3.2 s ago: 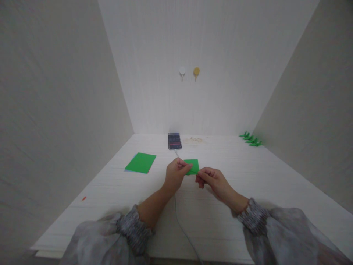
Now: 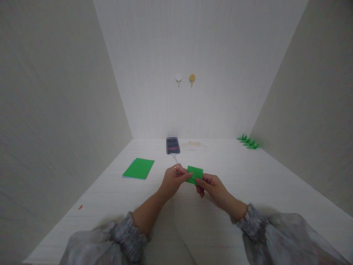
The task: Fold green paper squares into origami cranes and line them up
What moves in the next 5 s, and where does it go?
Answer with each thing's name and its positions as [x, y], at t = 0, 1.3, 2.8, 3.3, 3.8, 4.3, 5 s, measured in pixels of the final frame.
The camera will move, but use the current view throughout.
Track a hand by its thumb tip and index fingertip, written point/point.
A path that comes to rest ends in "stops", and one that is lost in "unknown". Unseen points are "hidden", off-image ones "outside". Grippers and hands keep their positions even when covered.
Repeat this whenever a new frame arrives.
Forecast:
folded green origami paper: [195, 175] [194, 176] [193, 176] [193, 176] [194, 177] [186, 171] [191, 175]
left hand: [192, 174]/[185, 176] [195, 177]/[186, 168] [193, 176]/[186, 165] [193, 174]/[185, 166] [194, 175]/[185, 167] [185, 170]/[175, 164] [192, 176]/[185, 168]
right hand: [196, 179]/[197, 188] [195, 180]/[196, 187] [193, 180]/[196, 188] [193, 181]/[195, 188] [194, 182]/[193, 189] [195, 183]/[195, 192] [199, 175]/[199, 177]

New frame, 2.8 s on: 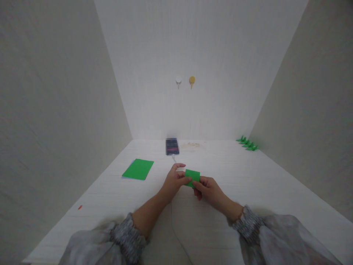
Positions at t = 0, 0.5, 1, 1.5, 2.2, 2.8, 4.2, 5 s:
folded green origami paper: [192, 178] [192, 178] [193, 179] [185, 173] [189, 177] [189, 184] [195, 184] [195, 183]
left hand: [192, 178]/[185, 167] [192, 176]/[184, 168] [192, 177]/[184, 169] [183, 171]/[174, 166] [190, 178]/[184, 170] [188, 185]/[190, 180] [191, 192]/[196, 179] [193, 192]/[196, 179]
right hand: [192, 181]/[195, 190] [192, 183]/[193, 190] [193, 184]/[192, 191] [194, 184]/[193, 193] [197, 176]/[197, 179] [195, 188]/[195, 185] [196, 178]/[200, 184] [196, 177]/[201, 184]

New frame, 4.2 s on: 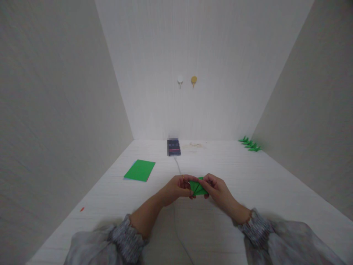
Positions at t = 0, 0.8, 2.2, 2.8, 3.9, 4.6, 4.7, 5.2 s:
left hand: [195, 195]/[200, 181] [197, 196]/[200, 182] [197, 189]/[195, 181] [199, 193]/[195, 181] [201, 192]/[195, 182] [201, 194]/[194, 181] [201, 194]/[193, 181] [199, 196]/[191, 182]
right hand: [199, 180]/[204, 187] [200, 180]/[204, 187] [200, 185]/[201, 183] [200, 183]/[204, 185] [199, 185]/[201, 182] [199, 186]/[201, 182] [199, 186]/[201, 182] [197, 194]/[196, 183]

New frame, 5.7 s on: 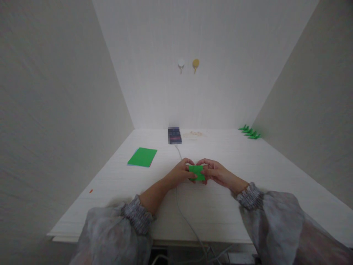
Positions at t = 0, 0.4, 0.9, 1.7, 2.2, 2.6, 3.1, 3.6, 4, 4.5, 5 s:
folded green origami paper: [197, 173] [201, 171] [204, 169] [203, 169] [204, 170] [205, 169] [197, 169] [198, 168] [197, 169] [200, 172] [199, 176]
left hand: [200, 177]/[194, 165] [201, 176]/[195, 165] [200, 175]/[194, 164] [201, 173]/[197, 164] [202, 176]/[197, 164] [199, 178]/[197, 164] [201, 172]/[194, 160] [199, 174]/[193, 161] [200, 169]/[196, 162] [197, 170]/[197, 167] [193, 172]/[196, 171]

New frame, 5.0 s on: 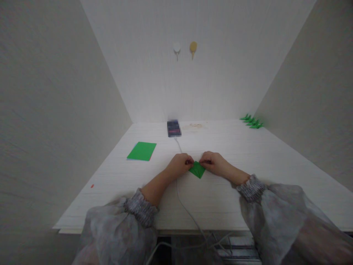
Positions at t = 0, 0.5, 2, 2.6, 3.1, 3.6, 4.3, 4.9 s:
folded green origami paper: [197, 169] [198, 171] [198, 173] [198, 172] [198, 172] [198, 171] [198, 166] [200, 158]
left hand: [191, 165]/[195, 164] [192, 167]/[195, 168] [193, 173]/[197, 173] [190, 173]/[194, 172] [192, 171]/[194, 172] [189, 170]/[189, 173] [195, 161]/[195, 162] [201, 162]/[198, 158]
right hand: [202, 164]/[199, 165] [202, 166]/[200, 169] [205, 171]/[201, 174] [205, 170]/[203, 173] [205, 172]/[199, 171] [205, 169]/[203, 171] [200, 166]/[198, 160] [204, 154]/[203, 148]

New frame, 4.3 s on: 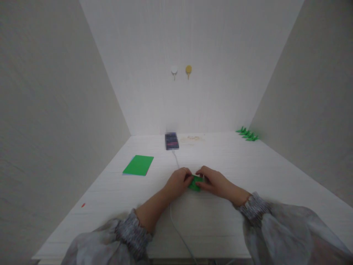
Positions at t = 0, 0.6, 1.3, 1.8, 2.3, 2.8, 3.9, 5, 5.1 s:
folded green origami paper: [195, 183] [197, 174] [199, 164] [197, 165] [196, 165] [195, 165] [196, 164] [196, 174] [196, 174]
left hand: [192, 178]/[192, 179] [198, 180]/[195, 174] [195, 166]/[191, 166] [194, 167]/[189, 167] [192, 166]/[189, 166] [190, 165]/[187, 166] [192, 166]/[189, 163] [197, 174]/[193, 159] [196, 174]/[195, 162]
right hand: [198, 184]/[196, 176] [201, 170]/[200, 163] [203, 169]/[201, 158] [205, 168]/[203, 164] [205, 167]/[202, 165] [203, 169]/[200, 163] [200, 172]/[193, 167] [202, 175]/[198, 180] [201, 175]/[198, 180]

